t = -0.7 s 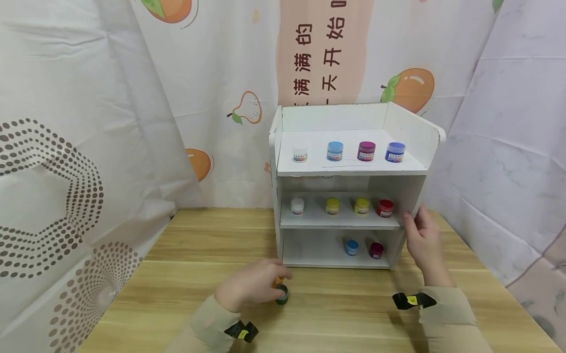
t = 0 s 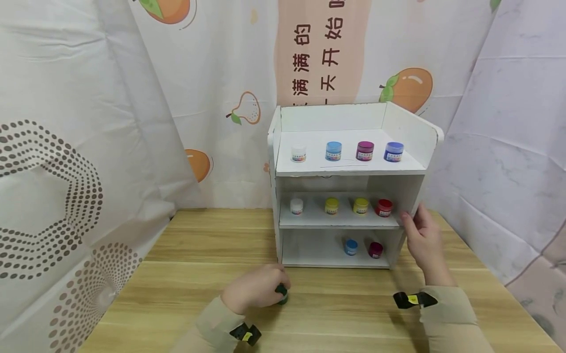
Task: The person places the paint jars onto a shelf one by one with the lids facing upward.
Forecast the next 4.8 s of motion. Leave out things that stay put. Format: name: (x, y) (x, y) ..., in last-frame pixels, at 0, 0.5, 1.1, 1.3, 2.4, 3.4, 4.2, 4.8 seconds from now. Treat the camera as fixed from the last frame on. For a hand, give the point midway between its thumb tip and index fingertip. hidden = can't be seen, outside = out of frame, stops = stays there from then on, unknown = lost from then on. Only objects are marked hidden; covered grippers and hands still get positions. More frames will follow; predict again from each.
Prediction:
dark green paint jar: (282, 293) (294, 294) (300, 294) (300, 294) (301, 296) (303, 295) (305, 289) (322, 263)
left hand: (290, 297) (302, 298) (308, 298) (304, 297) (305, 296) (311, 298) (314, 293) (329, 266)

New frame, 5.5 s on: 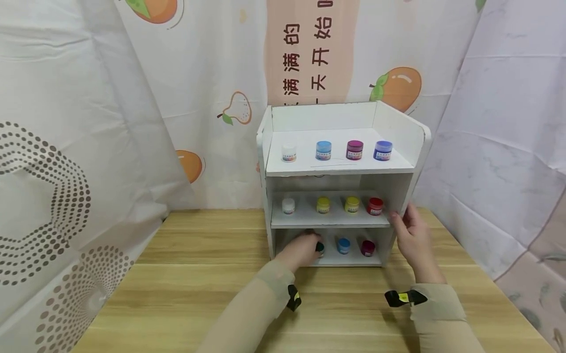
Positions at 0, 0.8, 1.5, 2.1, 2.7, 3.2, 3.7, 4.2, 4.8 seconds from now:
left hand: (327, 254) (329, 248) (330, 242) (318, 260) (290, 272) (281, 273) (277, 282) stops

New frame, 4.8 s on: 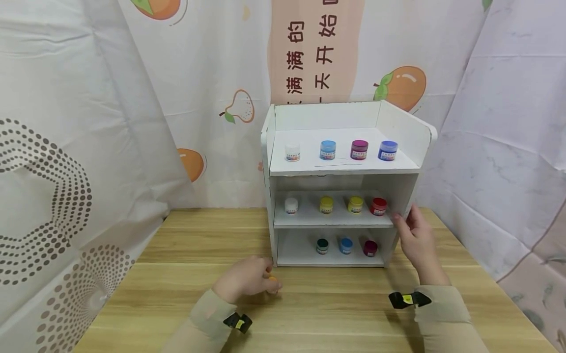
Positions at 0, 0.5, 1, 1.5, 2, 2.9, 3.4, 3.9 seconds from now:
left hand: (279, 285) (279, 290) (283, 284) (280, 290) (286, 282) (309, 253) (306, 238) (306, 240)

